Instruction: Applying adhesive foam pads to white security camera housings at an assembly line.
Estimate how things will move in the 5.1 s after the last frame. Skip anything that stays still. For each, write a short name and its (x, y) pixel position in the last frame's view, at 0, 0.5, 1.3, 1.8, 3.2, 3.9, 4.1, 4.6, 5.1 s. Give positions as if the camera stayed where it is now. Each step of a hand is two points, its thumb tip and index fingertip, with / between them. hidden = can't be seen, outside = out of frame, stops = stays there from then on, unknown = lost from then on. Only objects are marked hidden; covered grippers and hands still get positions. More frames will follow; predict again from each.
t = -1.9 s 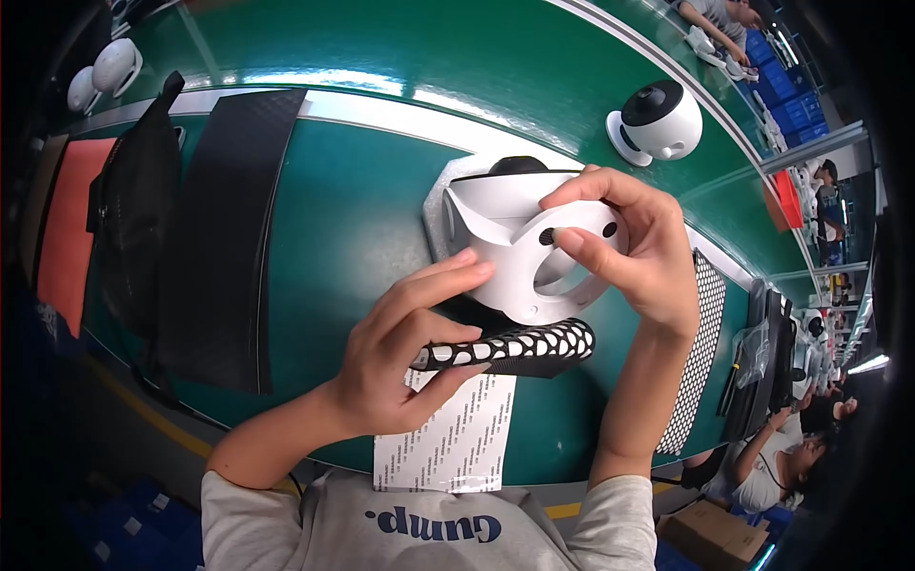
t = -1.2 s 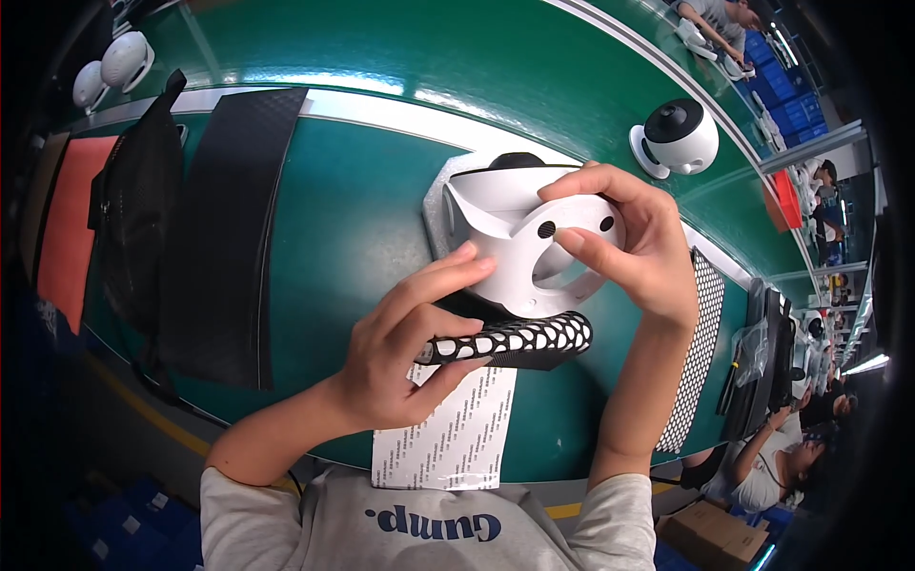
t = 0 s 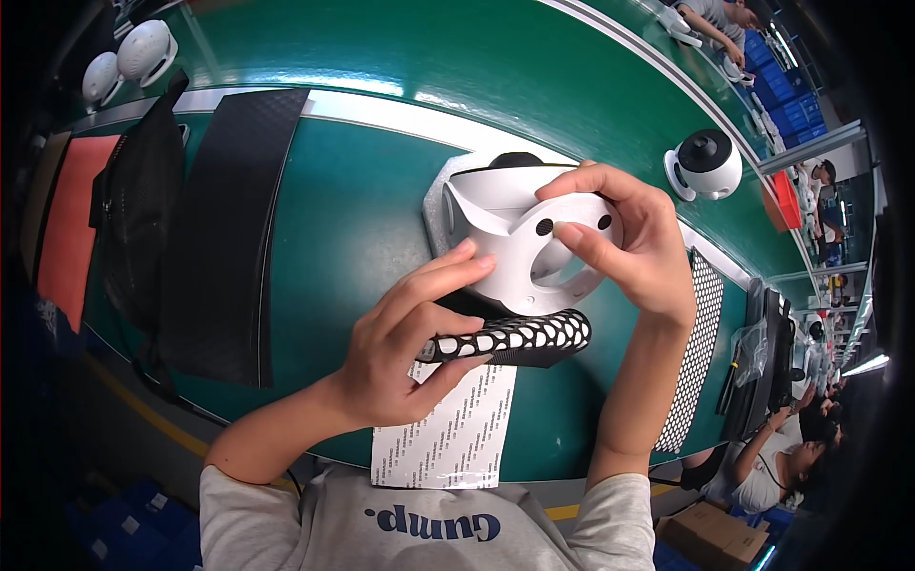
white security camera: (526, 233) (531, 235) (521, 227) (521, 227) (473, 211) (451, 207) (446, 193) (450, 202) (418, 186)
black adhesive pad sheet: hidden hidden (487, 342) (457, 340) (465, 376) (466, 380) (453, 361) (456, 370) (454, 359)
right hand: (563, 234)/(547, 196) (565, 237)/(552, 198) (556, 264)/(578, 192) (490, 345)/(507, 303) (522, 299)/(522, 247) (503, 285)/(529, 257) (516, 265)/(557, 255) (550, 272)/(550, 260) (515, 256)/(557, 245)

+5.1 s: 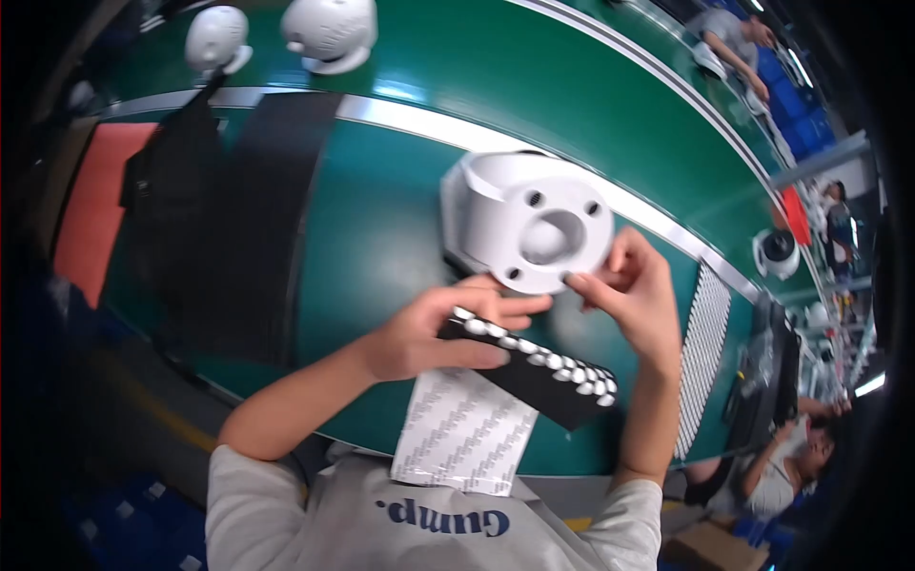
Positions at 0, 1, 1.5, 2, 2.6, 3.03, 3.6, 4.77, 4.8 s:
white security camera: (535, 221) (620, 93) (615, 114) (672, 147) stops
white security camera: (330, 30) (330, 30) (330, 30) (330, 30) (432, 40) (462, 90) (442, 193) stops
black adhesive pad sheet: (530, 368) (510, 331) (498, 297) (482, 329) (447, 341) (452, 338) (422, 274) (412, 247) (412, 248)
left hand: (504, 357)/(487, 344) (491, 316)/(479, 305) (475, 280)/(466, 274) (463, 302)/(467, 287) (432, 318)/(416, 305) (426, 318)/(418, 305) (385, 266)/(366, 265) (396, 252)/(387, 245) (396, 251)/(387, 244)
right hand: (576, 278)/(612, 270) (607, 148)/(596, 123) (594, 153)/(600, 153) (471, 161)/(483, 142) (400, 100)/(425, 85) (496, 96)/(468, 104) (501, 232)/(494, 229) (483, 262)/(477, 231) (482, 262)/(474, 231)

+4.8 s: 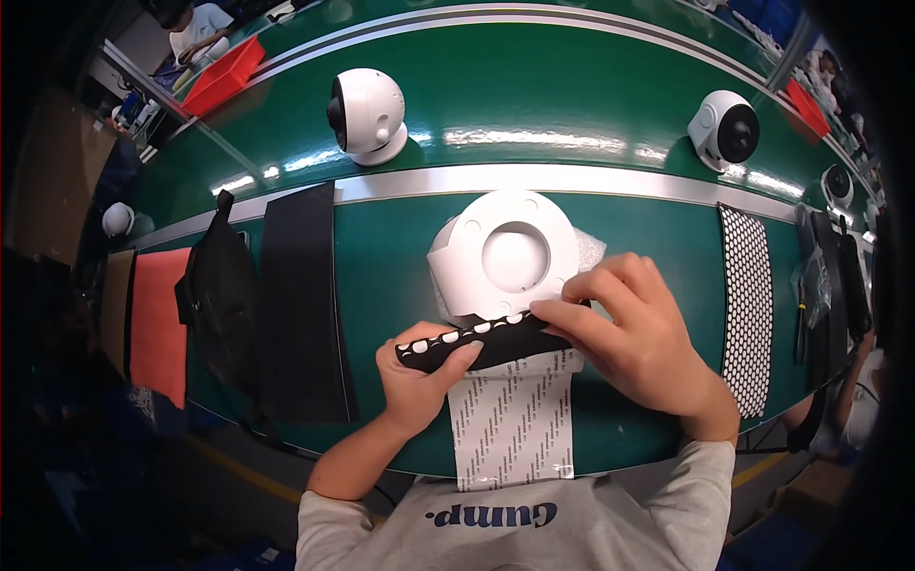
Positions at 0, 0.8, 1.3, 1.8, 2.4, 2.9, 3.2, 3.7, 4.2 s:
white security camera: (506, 257) (506, 257) (487, 257) (480, 252) (480, 247) (477, 250) (475, 247) (457, 246) (457, 246)
black adhesive pad sheet: (489, 341) (480, 336) (485, 335) (487, 338) (474, 337) (475, 337) (474, 337) (444, 357) (431, 350)
left hand: (473, 345)/(461, 340) (459, 342)/(448, 332) (465, 343)/(454, 333) (470, 344)/(458, 332) (455, 345)/(443, 333) (455, 346)/(444, 334) (455, 345)/(442, 334) (449, 357)/(433, 354) (437, 347)/(430, 346)
right hand: (569, 336)/(552, 310) (485, 213)/(466, 176) (466, 212)/(446, 181) (474, 256)/(431, 215) (503, 190)/(506, 191) (523, 221)/(509, 198) (558, 252)/(506, 194) (471, 355)/(458, 333) (454, 352)/(442, 332)

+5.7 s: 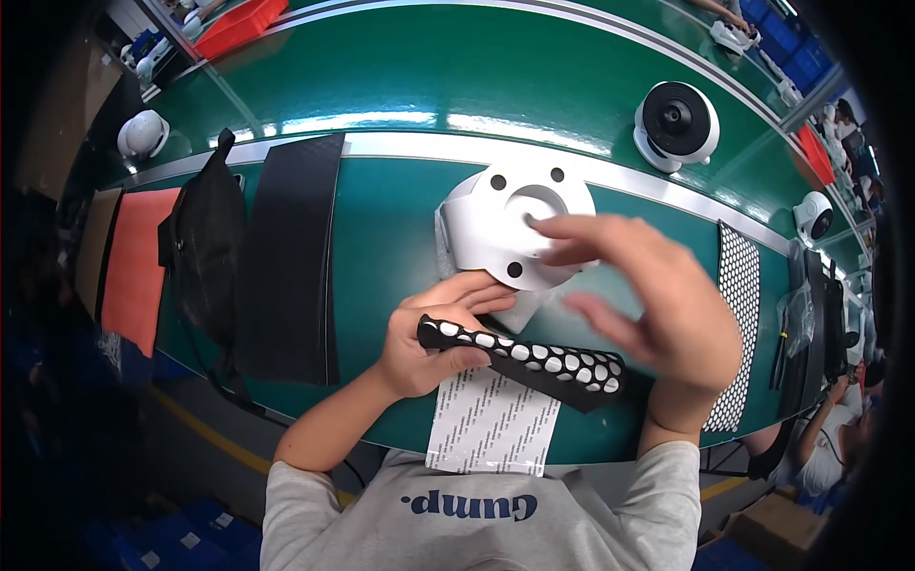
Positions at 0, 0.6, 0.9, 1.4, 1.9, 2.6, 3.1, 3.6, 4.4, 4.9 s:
white security camera: (518, 226) (512, 224) (511, 227) (516, 216) (689, 222) (803, 332) (761, 74) (690, 96) (744, 128) (744, 128)
black adhesive pad sheet: (523, 363) (516, 363) (516, 363) (520, 357) (476, 328) (490, 346) (501, 335) (496, 329) (500, 310) (505, 321)
left hand: (490, 364)/(494, 339) (488, 369)/(495, 338) (487, 372)/(497, 339) (485, 362)/(490, 329) (430, 329)/(435, 302) (458, 354)/(451, 321) (466, 346)/(453, 319) (465, 334)/(453, 317) (467, 316)/(462, 301) (478, 335)/(476, 314)
right hand: (582, 292)/(561, 235) (579, 251)/(584, 246) (580, 252)/(583, 248) (584, 258)/(576, 248) (544, 243)/(578, 213) (503, 264)/(506, 230) (571, 108)/(578, 103) (568, 132)/(588, 123) (592, 145)/(615, 142) (548, 128)/(557, 135)

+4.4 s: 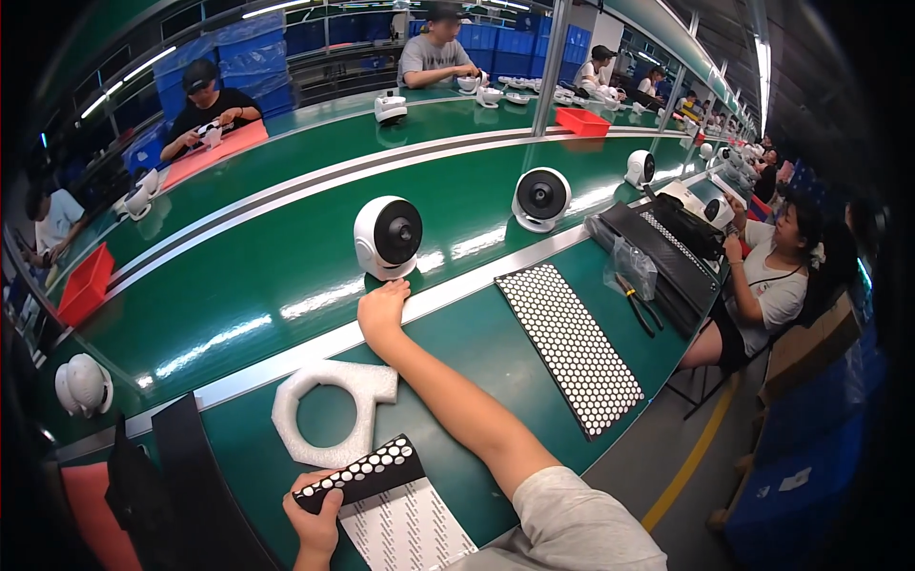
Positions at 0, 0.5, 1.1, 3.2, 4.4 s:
black adhesive pad sheet: (360, 474) (368, 480) (384, 471) (385, 470) hidden
white foam ring: (329, 414) (329, 414) (329, 414) (303, 424) (303, 425)
left hand: (339, 492)/(331, 483) (358, 499)/(344, 487) (380, 486)/(362, 471) (384, 487)/(365, 476) unknown
right hand: (373, 298)/(390, 281) (331, 311)/(341, 311) (350, 296)/(360, 296) (320, 355)/(322, 351) (319, 352)/(322, 349)

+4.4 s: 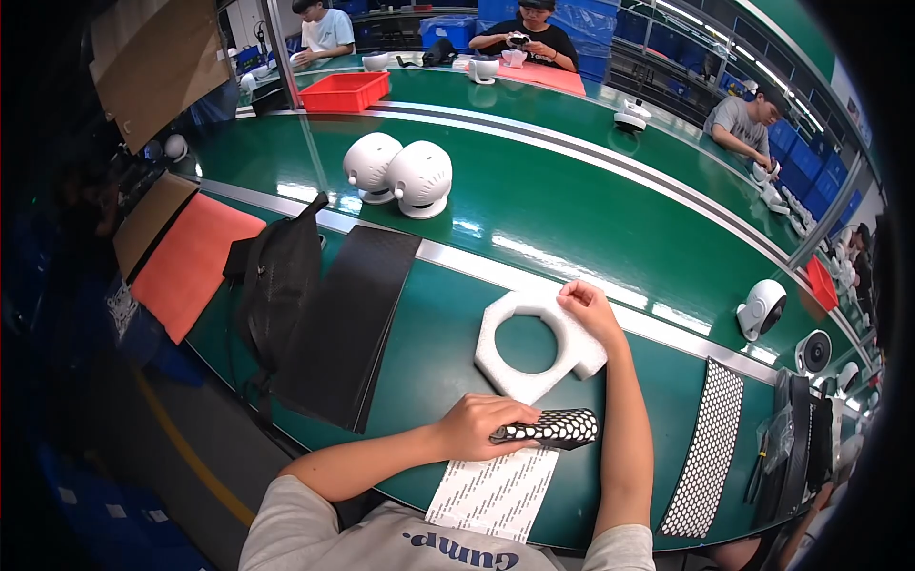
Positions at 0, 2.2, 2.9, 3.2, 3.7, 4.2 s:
white security camera: (420, 178) (420, 178) (420, 178) (420, 178) (562, 214) (620, 264)
black adhesive pad sheet: hidden (548, 429) (550, 431) (540, 442) (515, 435) (524, 449)
white foam ring: (529, 344) (529, 344) (528, 346) (506, 357) stops
right hand: (559, 300)/(562, 300) (559, 300)/(562, 300) (557, 302)/(560, 303) (552, 291)/(551, 299) (541, 270)/(550, 261) (651, 247)/(638, 260)

